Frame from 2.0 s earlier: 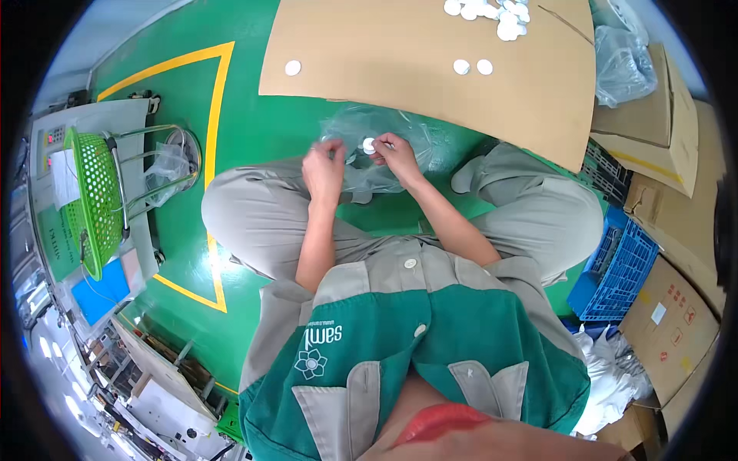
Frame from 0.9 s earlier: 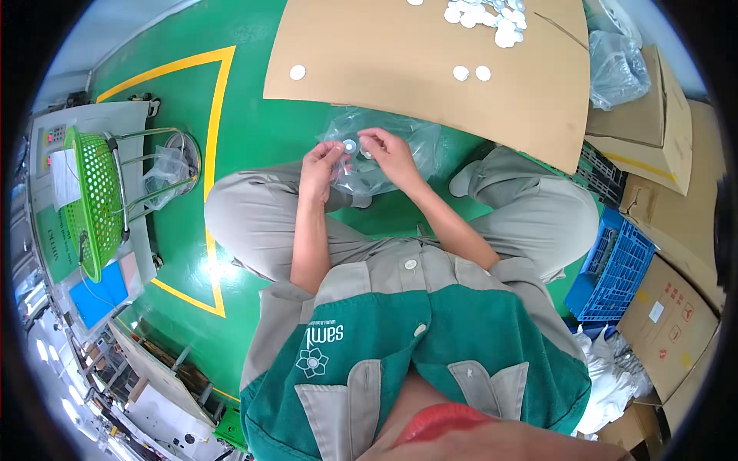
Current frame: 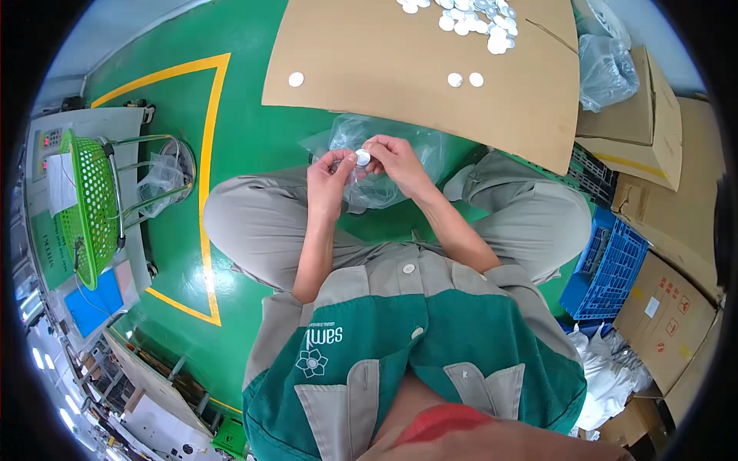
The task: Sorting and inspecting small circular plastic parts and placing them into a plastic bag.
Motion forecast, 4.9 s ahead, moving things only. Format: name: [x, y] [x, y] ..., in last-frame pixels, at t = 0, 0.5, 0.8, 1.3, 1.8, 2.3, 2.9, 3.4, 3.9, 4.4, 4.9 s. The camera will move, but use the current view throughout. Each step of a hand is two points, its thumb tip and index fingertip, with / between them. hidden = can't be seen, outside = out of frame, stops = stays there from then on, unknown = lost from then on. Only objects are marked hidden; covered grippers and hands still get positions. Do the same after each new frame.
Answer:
clear plastic bag: [383, 161] [364, 161] [361, 158] [379, 168] [374, 163] [357, 159] [354, 160] [352, 161] [359, 162] [345, 147] [375, 154]
small white plastic disc: [362, 157] [473, 98] [459, 85] [366, 120] [364, 120] [352, 126] [348, 130] [351, 135] [351, 130] hidden hidden
left hand: [353, 156]/[354, 156] [323, 154]/[322, 146] [338, 143]/[338, 140] [366, 126]/[365, 127] [346, 116]/[356, 118] [342, 123]/[347, 125] [338, 135]/[343, 128] [348, 139]/[346, 132] [347, 136]/[348, 128] [311, 130]/[315, 120] [341, 143]/[352, 133]
right hand: [367, 145]/[360, 155] [482, 97]/[478, 94] [466, 91]/[464, 83] [372, 117]/[371, 115] [376, 118]/[370, 111] [359, 127]/[361, 114] [359, 133]/[361, 126] [357, 137]/[358, 129] [360, 130]/[357, 126] [310, 85]/[303, 78] [493, 36]/[496, 29]

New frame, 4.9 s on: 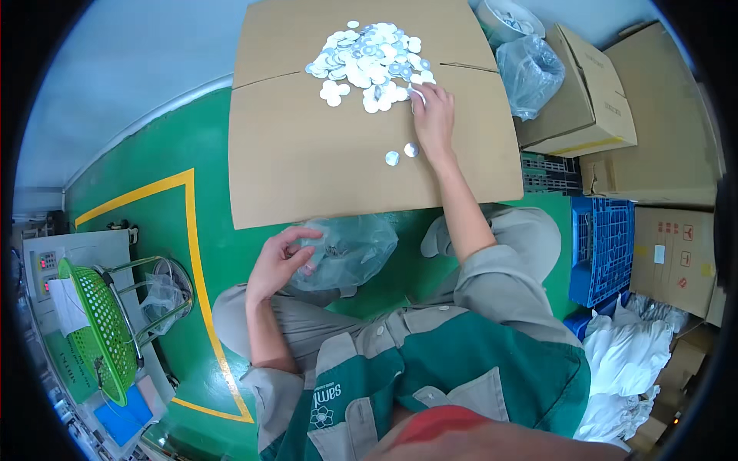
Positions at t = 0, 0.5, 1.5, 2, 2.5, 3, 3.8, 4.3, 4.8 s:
clear plastic bag: [344, 250] [359, 250] [341, 246] [339, 256] [344, 266] [335, 262] [367, 244] [365, 242] [364, 248]
small white plastic disc: hidden hidden [305, 161] [302, 169] [299, 172] [269, 193] [336, 186] stops
left hand: [311, 249]/[318, 237] [342, 215]/[344, 215] [305, 168]/[306, 170] [304, 180]/[301, 176] [300, 184]/[297, 179] [262, 207]/[267, 199] [328, 190]/[323, 176] [322, 189]/[317, 176] [317, 189]/[328, 180]
right hand: [413, 95]/[413, 87] [388, 111]/[389, 103] [310, 164]/[318, 168] [309, 170]/[318, 169] [304, 172]/[307, 168] [308, 164]/[297, 168] [349, 181]/[345, 179] [343, 184]/[335, 174] [338, 186]/[327, 181]

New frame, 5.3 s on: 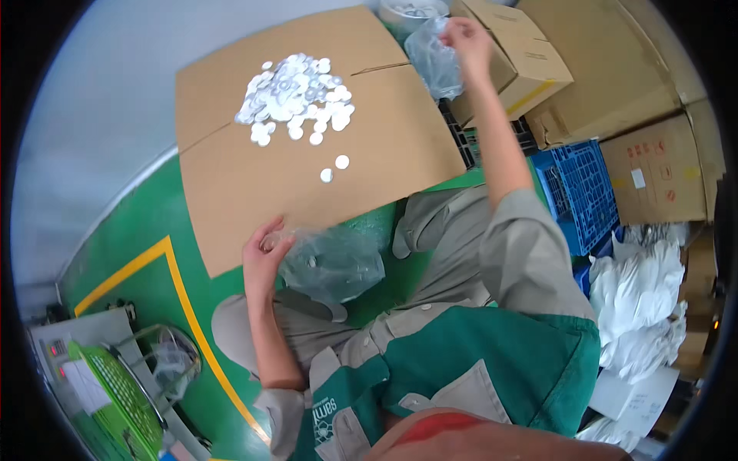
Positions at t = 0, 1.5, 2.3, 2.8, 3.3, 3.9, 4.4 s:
clear plastic bag: [331, 263] [339, 260] [324, 264] [361, 254] stops
left hand: [291, 238]/[280, 218] [310, 246]/[313, 227] [295, 234]/[293, 213] [294, 184]/[286, 173] [283, 164]/[281, 156] [289, 172]/[285, 166] [283, 170]/[283, 160]
right hand: [449, 23]/[447, 22] [468, 38]/[469, 33] [341, 119]/[332, 100] [323, 141]/[310, 137] [320, 121]/[310, 117] [295, 167]/[288, 161] [313, 130]/[311, 127]

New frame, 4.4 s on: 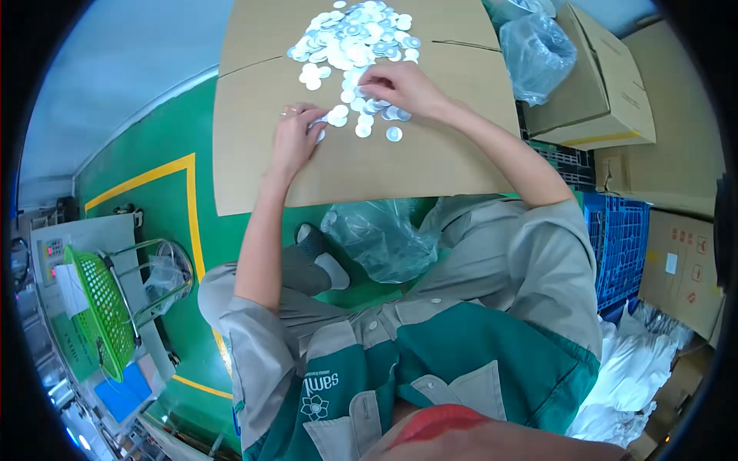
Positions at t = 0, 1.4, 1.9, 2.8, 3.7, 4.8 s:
clear plastic bag: [381, 239] [375, 262] [365, 241] [338, 228] [349, 233] [342, 234]
small white plastic disc: hidden hidden hidden [320, 145] [322, 190] [328, 215]
left hand: [321, 125]/[324, 113] [349, 243]/[356, 233] [321, 233]/[318, 200] [298, 230]/[318, 207] [315, 214]/[325, 208] [322, 223]/[327, 220]
right hand: [367, 91]/[365, 87] [382, 229]/[383, 228] [309, 146]/[299, 128] [334, 198]/[327, 195] [327, 178]/[324, 167] [341, 218]/[333, 218]

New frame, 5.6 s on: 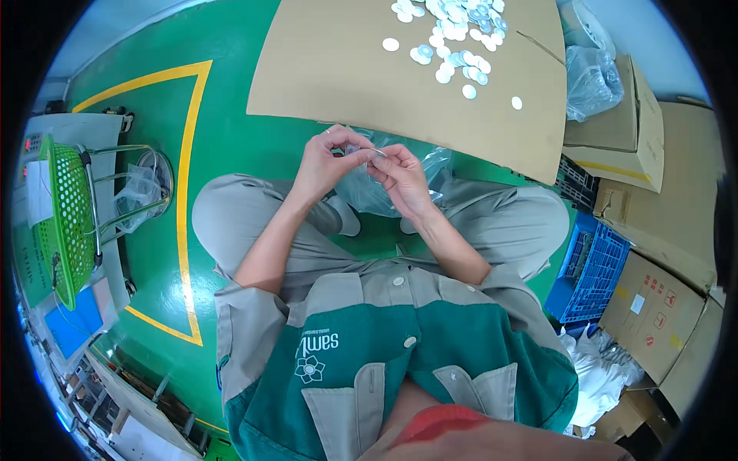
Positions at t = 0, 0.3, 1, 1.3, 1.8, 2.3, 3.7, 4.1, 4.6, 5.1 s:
clear plastic bag: [386, 179] [382, 179] [385, 179] [389, 188] [384, 175] [391, 172] [388, 168] [387, 172] [393, 182] [383, 155]
small white plastic disc: [379, 152] [379, 153] [380, 154] [379, 156] [385, 164] [441, 122] hidden hidden hidden hidden
left hand: [369, 155]/[368, 148] [370, 158]/[369, 151] [372, 160]/[369, 156] [372, 159]/[368, 158] [371, 167]/[375, 165] [363, 165]/[369, 157] [334, 163]/[353, 164] [334, 167]/[352, 167] [368, 150]/[375, 148] [361, 138]/[370, 137]
right hand: [381, 158]/[379, 152] [383, 161]/[379, 148] [389, 157]/[387, 140] [387, 156]/[380, 148] [398, 163]/[394, 160] [453, 130]/[453, 123] [474, 68]/[479, 62] [514, 102]/[516, 100] [477, 82]/[479, 64] [464, 39]/[459, 32]

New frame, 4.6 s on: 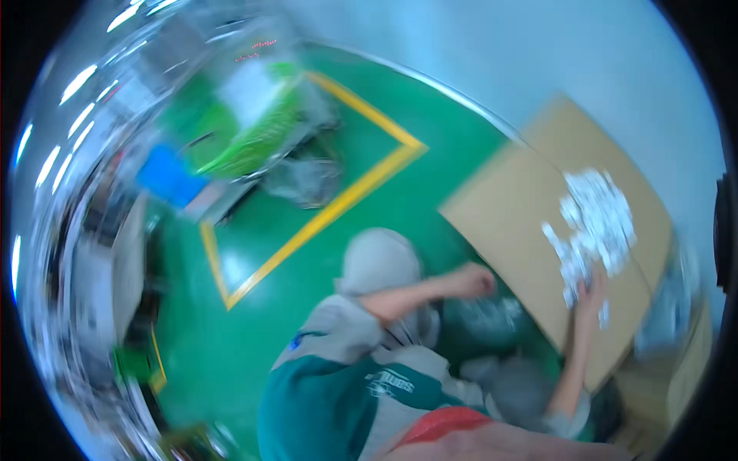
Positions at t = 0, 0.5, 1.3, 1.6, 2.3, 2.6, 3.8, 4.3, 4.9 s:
clear plastic bag: [482, 323] [486, 301] [492, 313] [478, 310] [486, 312] [494, 315] [491, 315] stops
small white plastic disc: hidden hidden hidden hidden hidden hidden [558, 256] [596, 274] hidden
left hand: [480, 290]/[486, 291] [481, 279]/[486, 282] [474, 286]/[491, 290] [465, 281]/[486, 259] [455, 286]/[480, 257] [460, 288]/[484, 259] [462, 287]/[484, 265] [455, 283]/[479, 257] [456, 283]/[479, 259]
right hand: [579, 277]/[587, 264] [586, 239]/[586, 232] [575, 271]/[579, 263] [527, 265]/[534, 255] [482, 342]/[484, 331] [547, 258]/[550, 248] [563, 259]/[560, 257] [600, 284]/[601, 277] [534, 265]/[541, 255]

